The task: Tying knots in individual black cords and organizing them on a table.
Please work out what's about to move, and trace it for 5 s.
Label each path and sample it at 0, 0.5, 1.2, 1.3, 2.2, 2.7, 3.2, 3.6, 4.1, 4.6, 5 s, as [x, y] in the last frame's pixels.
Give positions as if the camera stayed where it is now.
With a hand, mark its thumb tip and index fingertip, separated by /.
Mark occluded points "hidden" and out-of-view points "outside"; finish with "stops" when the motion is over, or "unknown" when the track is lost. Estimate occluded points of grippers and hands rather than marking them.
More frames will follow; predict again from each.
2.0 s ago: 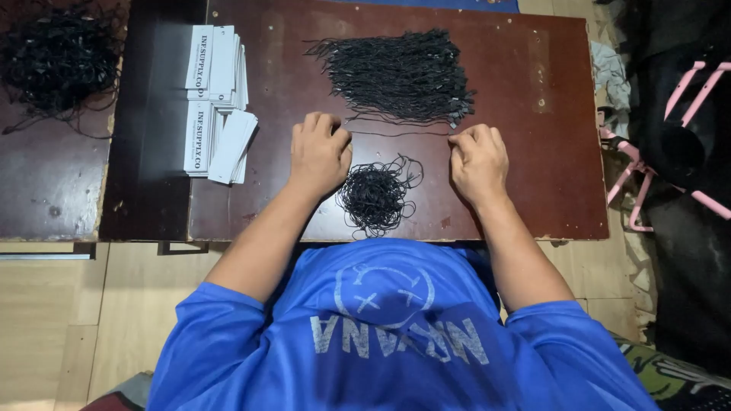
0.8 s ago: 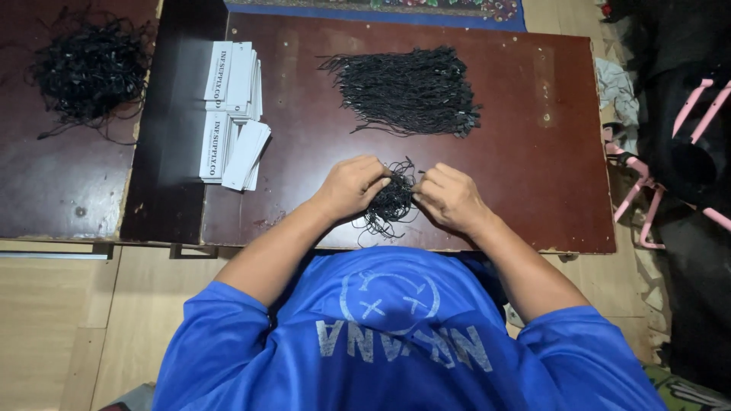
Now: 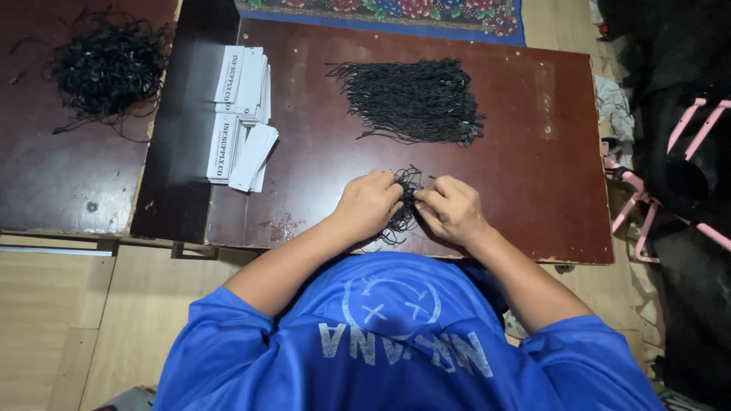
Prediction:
single black cord: hidden hidden hidden hidden [433, 184] [418, 183] [450, 172] [420, 155] [411, 159] [413, 155] [411, 148]
left hand: [400, 205]/[393, 198] [399, 192]/[405, 181] [419, 202]/[421, 165] [418, 205]/[422, 182] [410, 189]/[411, 187] [410, 189]/[412, 190] [423, 198]/[428, 199] [370, 155]/[365, 154] [353, 149]/[351, 148] [363, 163]/[362, 164] [391, 173]/[393, 162]
right hand: [417, 201]/[419, 197] [407, 200]/[406, 185] [423, 189]/[419, 190] [428, 185]/[419, 186] [456, 166]/[454, 173] [426, 180]/[423, 180] [478, 146]/[471, 147] [471, 160]/[470, 156] [478, 158]/[473, 150] [466, 168]/[461, 161] [452, 173]/[448, 164]

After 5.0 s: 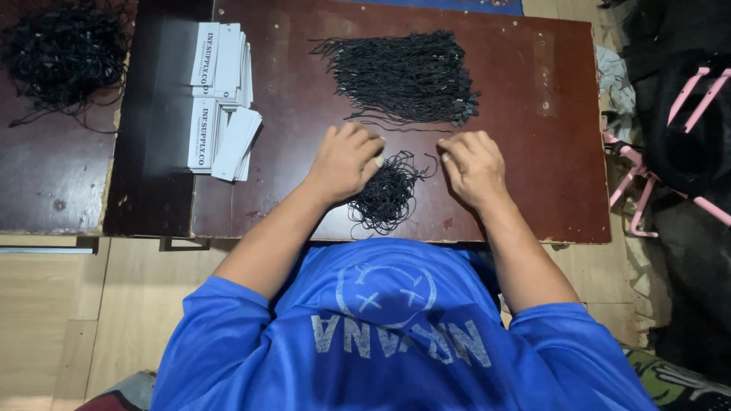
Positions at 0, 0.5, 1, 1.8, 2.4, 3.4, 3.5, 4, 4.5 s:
single black cord: hidden hidden hidden [415, 166] [433, 154] [410, 137] stops
left hand: [382, 156]/[384, 145] [390, 197]/[384, 160] [376, 160]/[384, 155] [381, 163]/[385, 159] [399, 176]/[399, 180] [353, 135]/[350, 133] [357, 137]/[356, 133] [364, 145]/[365, 144] [363, 145]/[363, 138]
right hand: [446, 154]/[442, 145] [434, 160]/[433, 153] [411, 180]/[412, 178] [422, 166]/[419, 164] [467, 136]/[463, 131] [463, 141]/[459, 132] [461, 142]/[459, 133] [464, 146]/[459, 144] [453, 141]/[456, 121]

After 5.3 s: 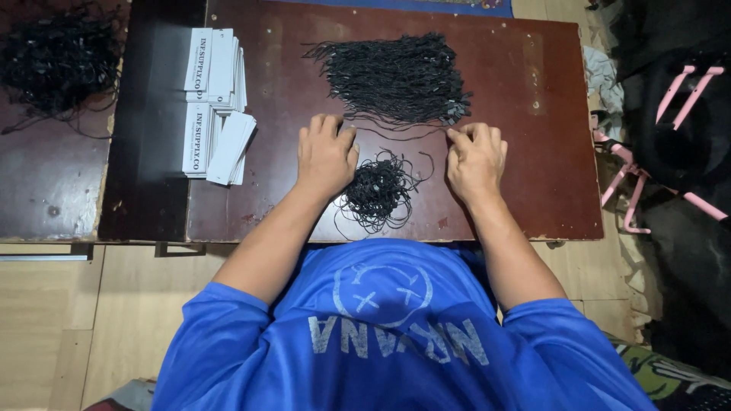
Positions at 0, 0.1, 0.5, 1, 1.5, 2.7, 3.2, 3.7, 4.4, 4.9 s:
small tangled bunch of black cords: [377, 191] [377, 191] [377, 191] [377, 189] [381, 197] [385, 205] [377, 189] stops
single black cord: hidden hidden hidden hidden hidden [407, 163] [414, 153] [427, 148] [415, 148] [407, 156]
left hand: [356, 147]/[354, 134] [356, 148]/[353, 131] [370, 154]/[367, 134] [377, 160]/[372, 160] [391, 167]/[385, 170] [408, 183]/[411, 160] [366, 154]/[371, 146] [383, 174]/[379, 157] [408, 164]/[394, 128] [377, 146]/[345, 90]
right hand: [458, 147]/[450, 139] [451, 146]/[450, 133] [441, 150]/[440, 138] [399, 186]/[396, 176] [399, 180]/[396, 167] [412, 159]/[413, 160] [431, 143]/[431, 145] [441, 134]/[441, 140] [427, 134]/[427, 140] [411, 163]/[411, 159]

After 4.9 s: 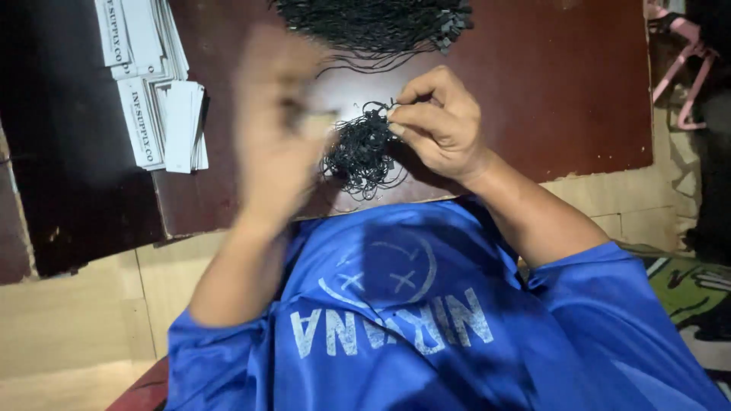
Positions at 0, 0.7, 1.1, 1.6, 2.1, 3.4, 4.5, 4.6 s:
small tangled bunch of black cords: [362, 151] [361, 161] [356, 165] stops
single black cord: [385, 111] [409, 101] [410, 86] [400, 106] [386, 70] [379, 67] stops
left hand: [340, 109]/[279, 40] [360, 137]/[363, 136] [347, 118]/[350, 129] [407, 141]/[403, 92] [316, 90]/[314, 87] [317, 70]/[316, 74] [318, 88]/[311, 87] [320, 88]/[313, 94]
right hand: [392, 120]/[391, 114] [465, 59]/[464, 60] [488, 49]/[485, 53] [414, 101]/[414, 101] [470, 50]/[469, 54] [448, 58]/[447, 57] [462, 59]/[446, 58] [457, 65]/[444, 67]

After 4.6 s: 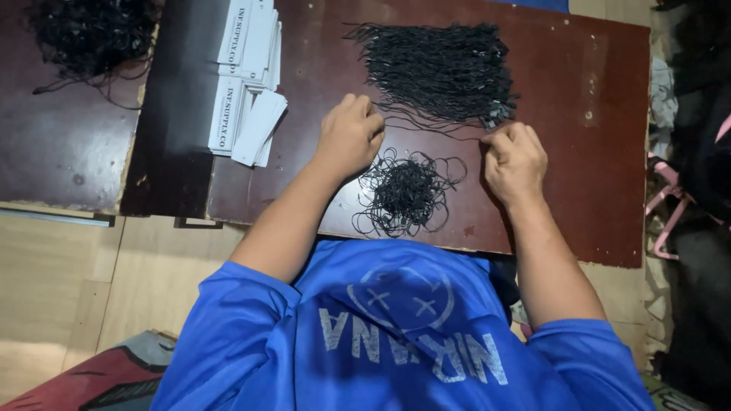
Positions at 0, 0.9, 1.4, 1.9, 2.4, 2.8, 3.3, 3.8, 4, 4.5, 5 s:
single black cord: hidden hidden hidden hidden [436, 161] [447, 156] [453, 147] [436, 123] [432, 130] [437, 145] [436, 135]
left hand: [382, 130]/[374, 133] [402, 139]/[402, 130] [421, 168]/[406, 163] [431, 170]/[424, 165] [421, 165]/[425, 154] [418, 172]/[418, 157] [423, 163]/[425, 161] [381, 114]/[379, 116] [378, 122]/[370, 121] [370, 119]/[368, 117] [385, 128]/[377, 134]
right hand: [497, 144]/[485, 143] [475, 146]/[464, 145] [430, 178]/[438, 178] [434, 169]/[434, 161] [446, 162]/[449, 163] [470, 151]/[467, 147] [491, 138]/[490, 137] [495, 133]/[497, 128] [486, 139]/[485, 134] [496, 143]/[494, 138] [492, 151]/[491, 149]

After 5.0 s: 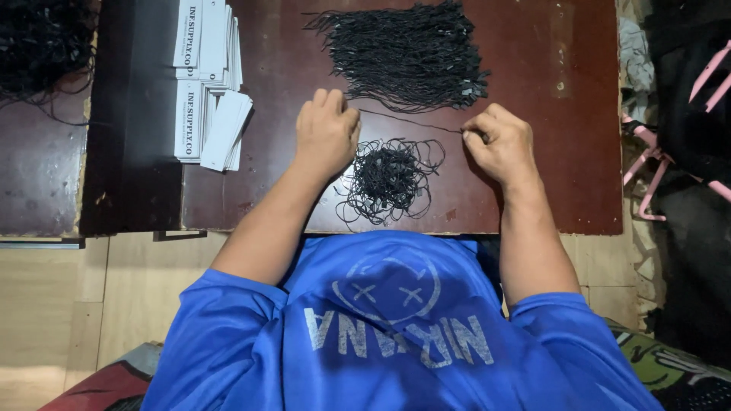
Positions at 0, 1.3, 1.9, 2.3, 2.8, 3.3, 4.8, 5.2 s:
small tangled bunch of black cords: [386, 178] [386, 178] [390, 181] [389, 175] [394, 187] [394, 188] [391, 172] [404, 178]
left hand: [357, 118]/[350, 125] [376, 127]/[371, 125] [393, 155]/[385, 151] [384, 143]/[388, 136] [406, 159]/[412, 142] [403, 163]/[419, 129] [357, 115]/[366, 105] [406, 171]/[410, 145]
right hand: [468, 131]/[466, 129] [443, 132]/[436, 131] [403, 167]/[409, 162] [418, 150]/[420, 151] [404, 164]/[405, 157] [406, 157]/[402, 155] [414, 146]/[415, 147] [418, 146]/[419, 144]

